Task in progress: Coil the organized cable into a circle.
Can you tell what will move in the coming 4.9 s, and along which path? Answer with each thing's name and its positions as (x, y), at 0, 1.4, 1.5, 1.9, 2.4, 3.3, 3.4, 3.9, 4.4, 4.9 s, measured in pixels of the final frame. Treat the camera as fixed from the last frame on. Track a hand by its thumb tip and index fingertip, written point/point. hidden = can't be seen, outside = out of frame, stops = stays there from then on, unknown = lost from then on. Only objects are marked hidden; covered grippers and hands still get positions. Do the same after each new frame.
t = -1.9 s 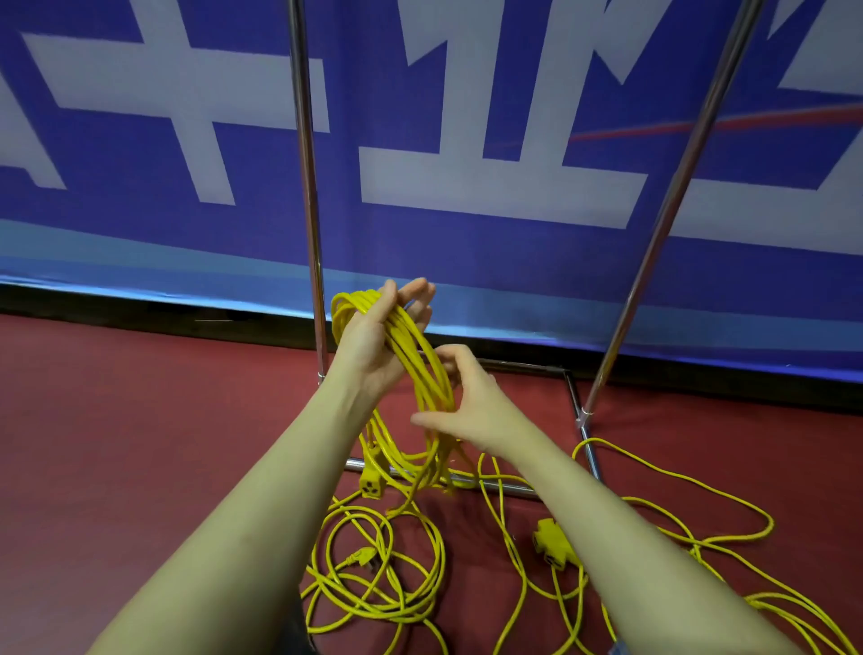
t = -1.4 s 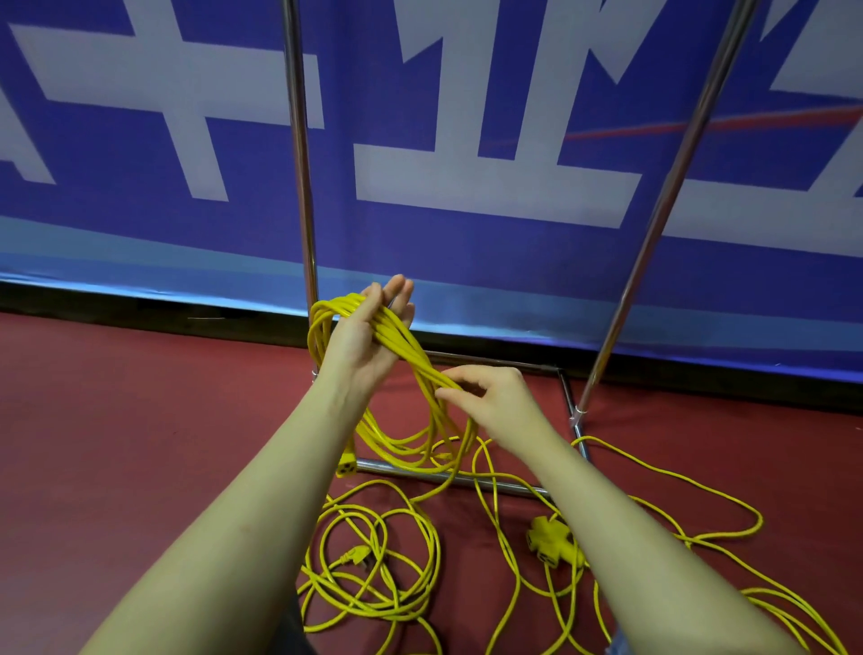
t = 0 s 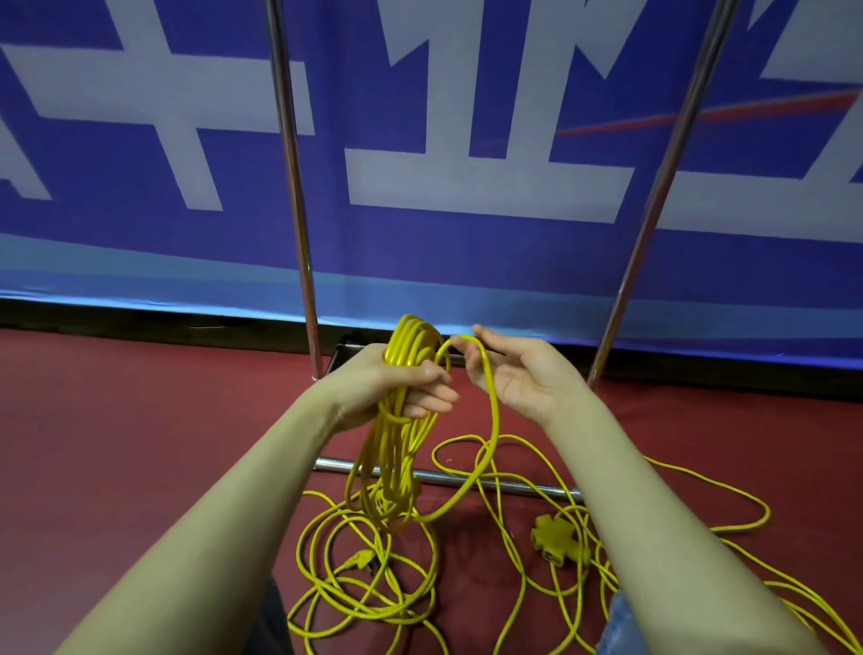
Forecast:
yellow extension cable: (398, 412) (381, 407) (370, 413) (420, 412) (420, 400) (409, 421) (415, 422) (415, 396) (384, 416) (432, 422)
left hand: (440, 370)/(448, 379) (403, 329)/(414, 322) (415, 343)/(425, 340) (458, 397)/(471, 379) (439, 331)/(445, 319) (453, 403)/(461, 390) (458, 401)/(463, 392) (435, 332)/(443, 320) (427, 374)/(446, 366) (476, 382)/(478, 394)
right hand: (475, 339)/(472, 336) (461, 339)/(462, 349) (477, 327)/(476, 338) (496, 309)/(496, 318) (460, 379)/(454, 382) (496, 289)/(495, 289) (500, 291)/(497, 290) (446, 407)/(439, 409) (474, 317)/(464, 318) (487, 314)/(470, 325)

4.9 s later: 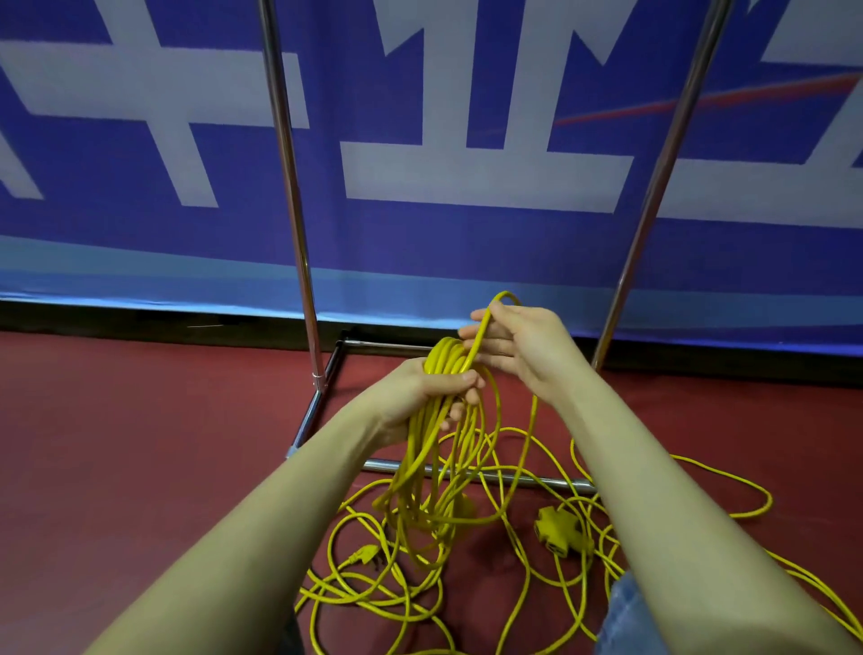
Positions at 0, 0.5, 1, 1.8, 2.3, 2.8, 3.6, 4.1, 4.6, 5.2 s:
yellow extension cable: (434, 416) (403, 395) (380, 395) (382, 386) (369, 384) (375, 385) (390, 403) (418, 408) (400, 384) (392, 396)
left hand: (478, 375)/(481, 387) (415, 306)/(428, 315) (358, 293)/(377, 294) (370, 283)/(391, 277) (361, 270)/(355, 301) (371, 272)/(382, 283) (440, 344)/(442, 363) (458, 372)/(468, 369) (400, 299)/(412, 292) (429, 352)/(447, 339)
right hand: (488, 305)/(471, 317) (408, 403)/(420, 409) (418, 366)/(406, 375) (424, 415)/(442, 443) (447, 397)/(451, 414) (449, 388)/(465, 409) (507, 316)/(479, 332) (511, 294)/(471, 314) (428, 384)/(426, 392) (495, 296)/(477, 295)

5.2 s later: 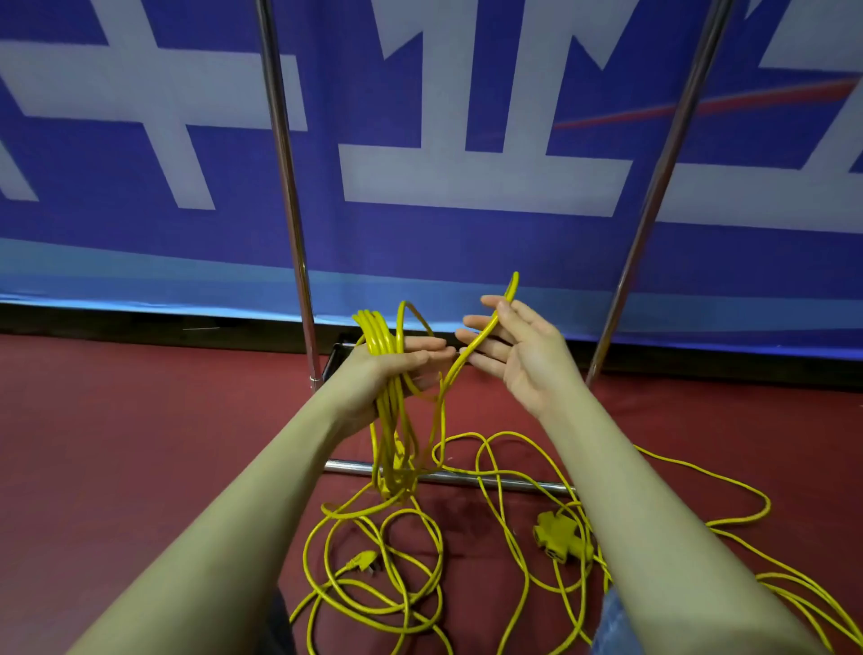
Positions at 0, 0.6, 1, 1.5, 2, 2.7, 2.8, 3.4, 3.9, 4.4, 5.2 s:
yellow extension cable: (391, 402) (415, 404) (404, 393) (403, 413) (421, 398) (383, 399) (388, 397) (363, 402) (387, 408) (384, 405) (365, 406)
left hand: (428, 358)/(446, 345) (441, 338)/(452, 327) (402, 313)/(413, 298) (450, 383)/(466, 373) (440, 332)/(445, 322) (381, 323)/(397, 303) (384, 321)/(399, 302) (366, 311)/(384, 309) (390, 300)/(387, 315) (373, 306)/(385, 313) (386, 301)/(393, 327)
right hand: (496, 302)/(477, 300) (474, 347)/(462, 353) (440, 364)/(431, 368) (494, 300)/(481, 297) (470, 359)/(463, 371) (437, 351)/(429, 376) (435, 353)/(429, 379) (420, 398)/(423, 419) (404, 387)/(412, 418) (411, 385)/(417, 405) (427, 411)/(438, 427)

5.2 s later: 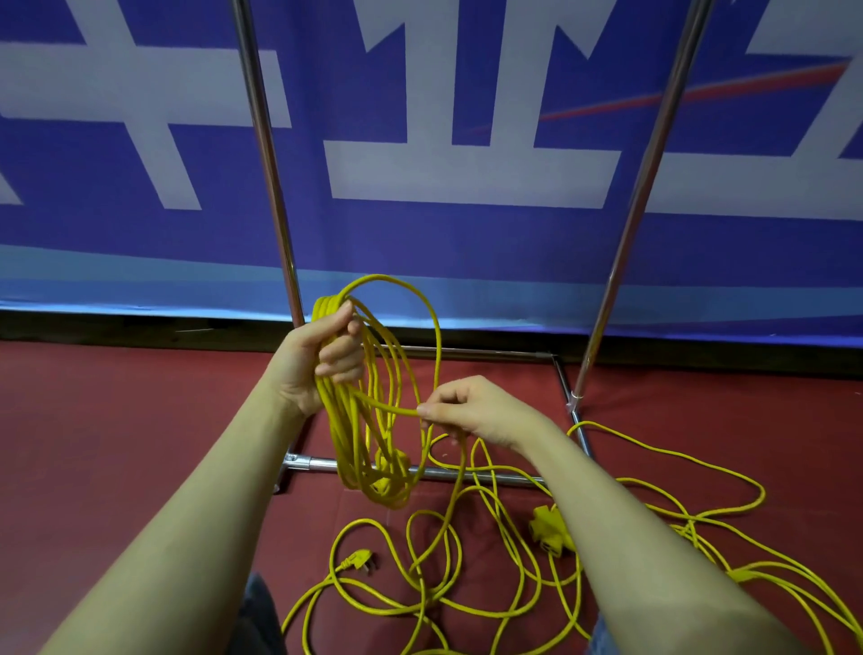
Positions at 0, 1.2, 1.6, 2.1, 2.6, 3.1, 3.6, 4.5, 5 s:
yellow extension cable: (348, 405) (338, 404) (374, 414) (417, 414) (399, 397) (403, 424) (407, 398) (371, 412) (406, 405)
left hand: (366, 299)/(374, 325) (370, 319)/(378, 340) (421, 396)/(433, 391) (450, 381)/(458, 374) (415, 323)/(427, 320) (445, 391)/(456, 379) (424, 329)/(432, 322) (415, 368)/(430, 362) (418, 332)/(426, 326)
right hand: (414, 409)/(424, 425) (446, 354)/(448, 371) (464, 282)/(417, 317) (491, 325)/(470, 343) (440, 366)/(435, 379) (490, 292)/(481, 296) (454, 357)/(452, 376) (471, 290)/(460, 294) (458, 343)/(455, 348)

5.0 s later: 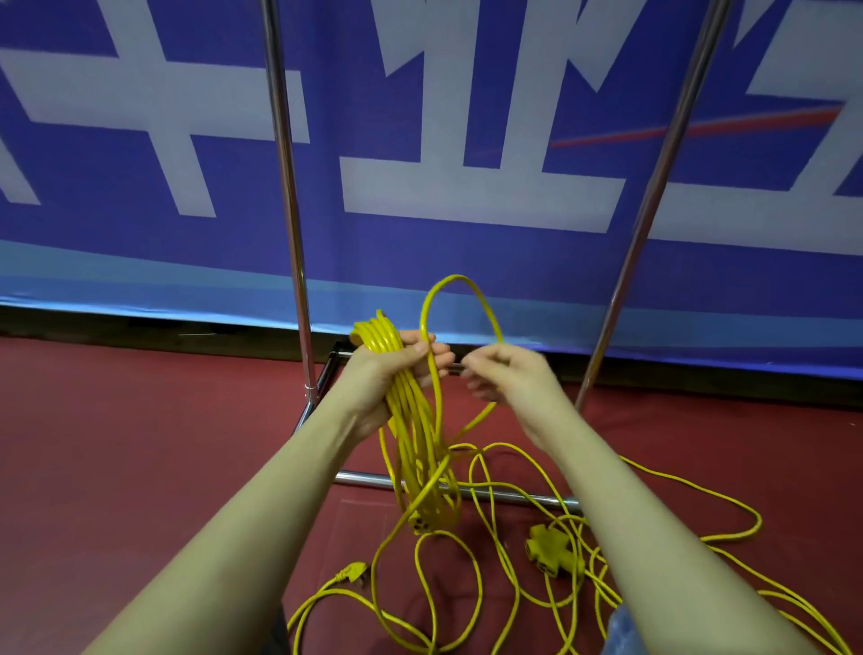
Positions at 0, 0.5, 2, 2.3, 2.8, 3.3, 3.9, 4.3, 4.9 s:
yellow extension cable: (414, 416) (378, 414) (399, 413) (391, 411) (364, 421) (367, 416) (382, 408) (373, 410) (360, 410)
left hand: (428, 345)/(436, 340) (380, 320)/(403, 322) (403, 329)/(409, 321) (381, 315)/(392, 311) (376, 322)/(389, 329) (371, 317)/(386, 322) (371, 301)/(388, 303) (354, 298)/(386, 302) (361, 299)/(366, 306)
right hand: (467, 358)/(464, 362) (429, 367)/(420, 383) (418, 401)/(412, 402) (450, 424)/(439, 399) (478, 363)/(476, 366) (499, 362)/(497, 368) (421, 415)/(409, 408) (421, 388)/(417, 394) (419, 401)/(429, 399)

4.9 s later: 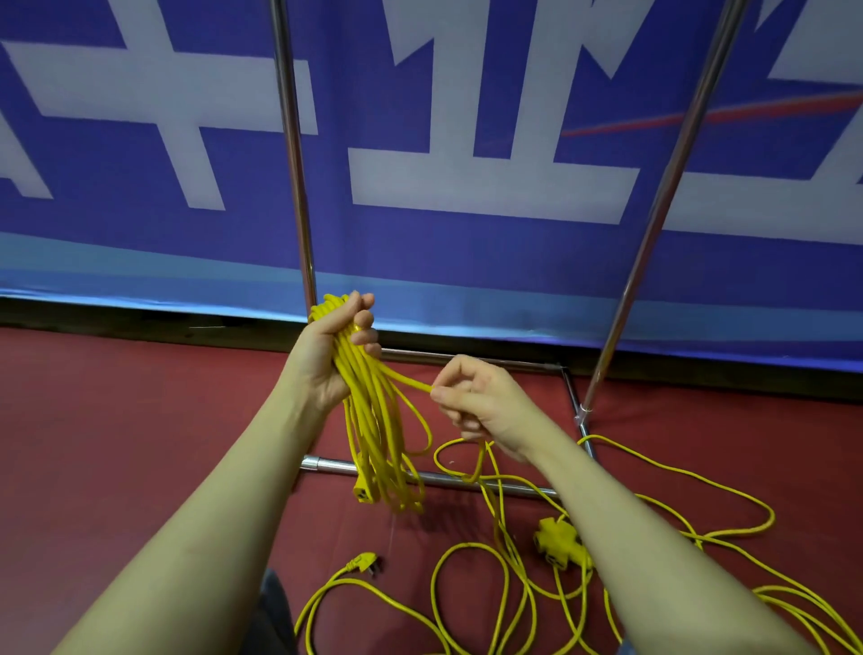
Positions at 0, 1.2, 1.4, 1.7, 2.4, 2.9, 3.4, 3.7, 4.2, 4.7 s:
yellow extension cable: (371, 402) (365, 396) (365, 402) (392, 406) (436, 411) (407, 398) (391, 416) (417, 436) (431, 416) (411, 406)
left hand: (371, 291)/(376, 298) (374, 299)/(383, 306) (397, 321)/(400, 328) (445, 380)/(454, 373) (454, 338)/(467, 327) (396, 308)/(413, 294) (433, 358)/(446, 363) (471, 402)/(479, 398) (447, 338)/(460, 329) (409, 320)/(419, 311)
right hand: (429, 394)/(439, 392) (471, 381)/(467, 376) (481, 356)/(475, 347) (524, 294)/(482, 298) (508, 328)/(502, 333) (450, 377)/(443, 393) (480, 307)/(459, 329) (520, 293)/(501, 295) (495, 331)/(483, 346) (423, 392)/(420, 386)

